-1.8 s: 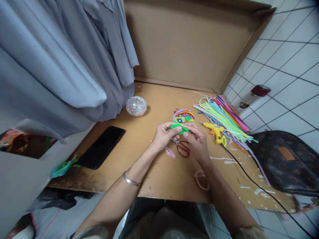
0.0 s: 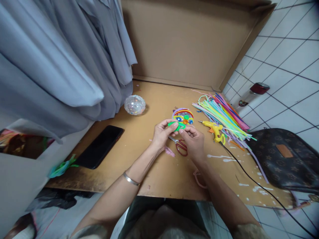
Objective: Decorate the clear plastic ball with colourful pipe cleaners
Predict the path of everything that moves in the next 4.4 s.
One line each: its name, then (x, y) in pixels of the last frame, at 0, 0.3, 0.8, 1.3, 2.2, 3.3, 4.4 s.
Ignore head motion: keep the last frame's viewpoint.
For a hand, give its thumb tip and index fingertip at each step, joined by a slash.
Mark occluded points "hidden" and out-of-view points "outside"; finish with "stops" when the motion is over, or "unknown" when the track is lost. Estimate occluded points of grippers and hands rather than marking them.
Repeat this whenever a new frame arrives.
left hand: (180, 124)/(176, 122) (183, 126)/(179, 128) (183, 126)/(179, 129) (182, 126)/(179, 129) (180, 123)/(179, 125) (178, 122)/(176, 126) (187, 134)/(184, 136)
right hand: (179, 129)/(180, 134) (181, 129)/(181, 133) (181, 129)/(182, 133) (181, 129)/(182, 134) (180, 130)/(181, 134) (178, 131)/(176, 131) (187, 126)/(184, 127)

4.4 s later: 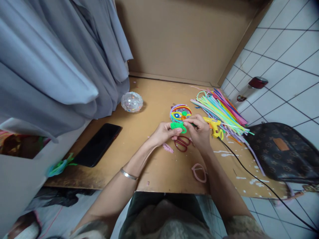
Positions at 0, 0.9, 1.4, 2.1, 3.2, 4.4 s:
green pipe cleaner piece: (178, 127) (174, 120) (179, 123) (180, 126) (181, 127) (177, 125)
left hand: (185, 130)/(183, 132) (182, 122)/(177, 127) (174, 118)/(177, 124) (179, 126)/(181, 120) (182, 125)/(181, 123) (177, 120)/(175, 124)
right hand: (185, 122)/(182, 123) (179, 126)/(175, 122) (182, 123)/(180, 123) (182, 126)/(183, 128) (179, 125)/(183, 129) (181, 126)/(180, 129)

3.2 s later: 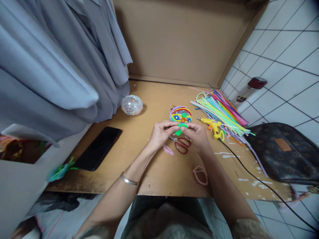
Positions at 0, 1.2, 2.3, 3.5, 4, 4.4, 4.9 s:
green pipe cleaner piece: (180, 129) (177, 128) (177, 128) (174, 124) (170, 120) (172, 121) (174, 123)
left hand: (181, 127)/(181, 125) (177, 122)/(175, 126) (177, 123)/(176, 127) (181, 124)/(177, 128) (176, 120)/(172, 124) (179, 123)/(175, 125) (176, 120)/(178, 121)
right hand: (179, 127)/(183, 131) (181, 128)/(180, 131) (180, 128)/(182, 133) (180, 127)/(180, 131) (182, 127)/(178, 125) (185, 125)/(178, 125) (186, 125)/(179, 126)

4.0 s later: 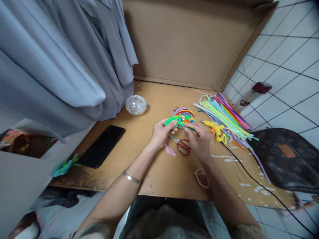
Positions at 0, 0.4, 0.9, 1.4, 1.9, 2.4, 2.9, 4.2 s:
green pipe cleaner piece: (174, 121) (176, 123) (178, 124) (181, 127) (182, 128) (183, 131) (182, 131) (181, 128)
left hand: (180, 121)/(176, 125) (182, 124)/(179, 127) (180, 122)/(182, 123) (181, 123)/(184, 125) (180, 123)/(183, 125) (184, 126)/(184, 126) (184, 125)/(183, 129) (186, 127)/(183, 128)
right hand: (185, 128)/(182, 127) (189, 127)/(182, 127) (190, 127)/(183, 127) (185, 128)/(183, 129) (187, 127)/(187, 131) stops

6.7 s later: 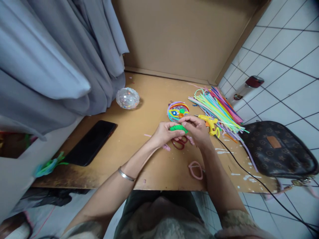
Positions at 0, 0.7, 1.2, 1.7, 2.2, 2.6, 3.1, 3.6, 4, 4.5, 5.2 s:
green pipe cleaner piece: (178, 128) (174, 122) (176, 122) (175, 122) (176, 122) (177, 123) (176, 125) (175, 122) (175, 123) stops
left hand: (187, 133)/(182, 133) (183, 124)/(179, 124) (178, 121)/(180, 123) (175, 121)/(177, 123) (175, 122)/(174, 129) (176, 122)/(177, 129) (178, 120)/(178, 120) (176, 117)/(175, 117) (175, 118)/(175, 118) (174, 117)/(174, 119) (179, 120)/(177, 121)

